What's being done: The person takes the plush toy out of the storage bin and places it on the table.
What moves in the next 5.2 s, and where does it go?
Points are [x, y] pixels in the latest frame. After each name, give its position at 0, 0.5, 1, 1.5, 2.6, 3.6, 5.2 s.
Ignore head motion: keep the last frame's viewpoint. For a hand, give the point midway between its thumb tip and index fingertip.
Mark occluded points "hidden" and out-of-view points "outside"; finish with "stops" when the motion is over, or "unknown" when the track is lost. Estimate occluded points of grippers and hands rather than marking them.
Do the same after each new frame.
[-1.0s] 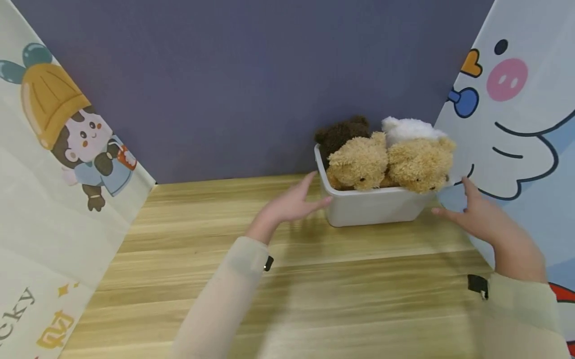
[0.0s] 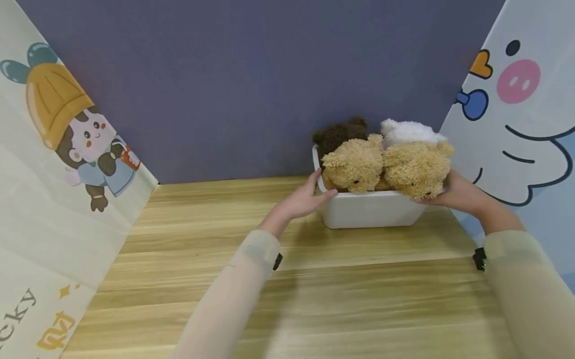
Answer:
tan teddy bear: [353, 167] [353, 167] [357, 168] [360, 168] [352, 159] [324, 131] [196, 172]
left hand: [330, 177] [330, 179] [350, 162] [372, 155] [353, 141] [300, 100] [178, 145]

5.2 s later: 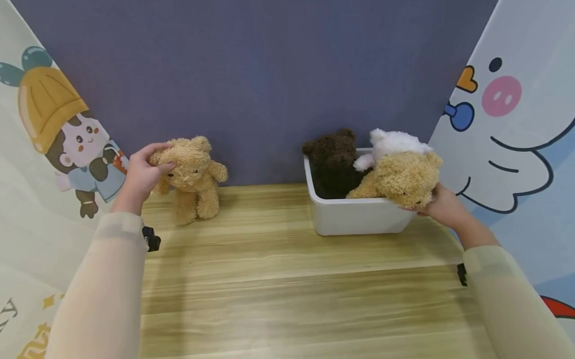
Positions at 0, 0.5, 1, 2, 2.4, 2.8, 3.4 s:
tan teddy bear: [190, 177] [183, 179] [182, 189] [187, 183] [190, 184] [184, 183] [184, 183]
left hand: [173, 151] [160, 148] [166, 163] [175, 161] [203, 145] [267, 125] [367, 137]

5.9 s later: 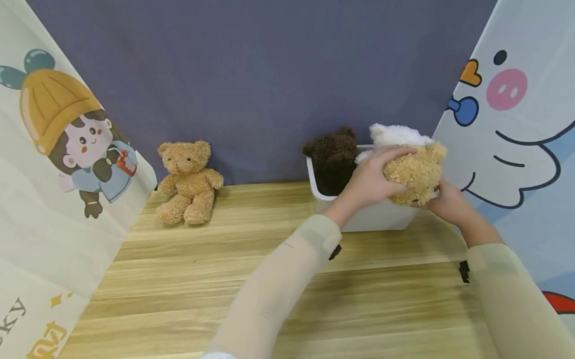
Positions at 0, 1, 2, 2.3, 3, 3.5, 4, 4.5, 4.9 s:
tan teddy bear with brown nose: [411, 177] [374, 120] [274, 115] [262, 137] [251, 180] [255, 188] [253, 184] stops
left hand: [421, 168] [373, 78] [268, 60] [258, 89] [254, 148] [257, 168] [249, 159] [242, 163] [242, 159]

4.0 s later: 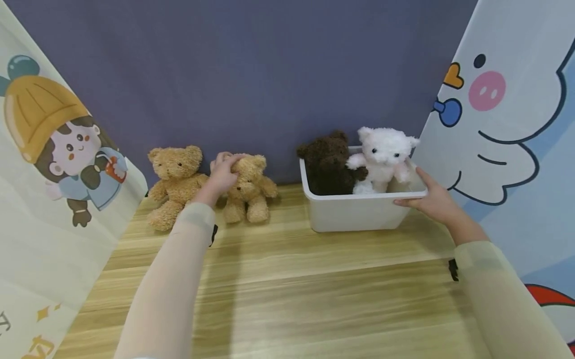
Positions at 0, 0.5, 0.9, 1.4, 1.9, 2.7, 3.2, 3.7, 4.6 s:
dark brown teddy bear: [328, 164] [328, 164] [328, 164] [328, 164] [328, 164] [328, 164] [333, 163] [337, 170] [345, 172]
left hand: [242, 163] [235, 167] [235, 162] [241, 154] [244, 150] [292, 135] [322, 137] [335, 150] [350, 164]

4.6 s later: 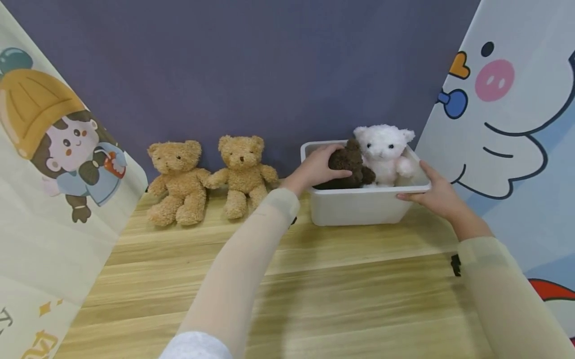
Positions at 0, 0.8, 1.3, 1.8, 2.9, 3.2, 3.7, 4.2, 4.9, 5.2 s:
dark brown teddy bear: [346, 167] [351, 167] [348, 160] [345, 159] [314, 161] [290, 167] [250, 167] [205, 187] [155, 212] [134, 227]
left hand: [352, 158] [355, 159] [348, 150] [343, 155] [299, 169] [259, 177] [204, 183] [167, 197] [128, 187] [116, 192]

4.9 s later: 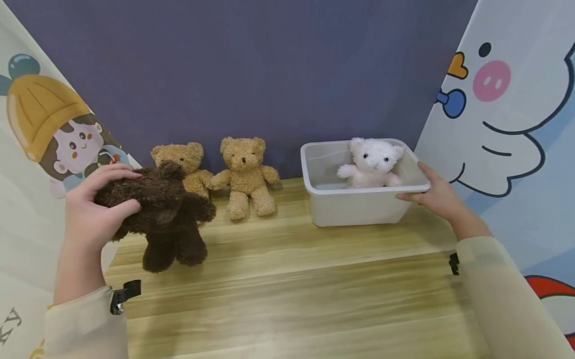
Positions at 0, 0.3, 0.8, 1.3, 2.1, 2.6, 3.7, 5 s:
dark brown teddy bear: [162, 212] [140, 228] [150, 244] [154, 245] [160, 244] [160, 245] [161, 229] [159, 215]
left hand: [136, 188] [123, 193] [136, 215] [143, 220] [145, 223] [146, 223] [145, 199] [253, 142]

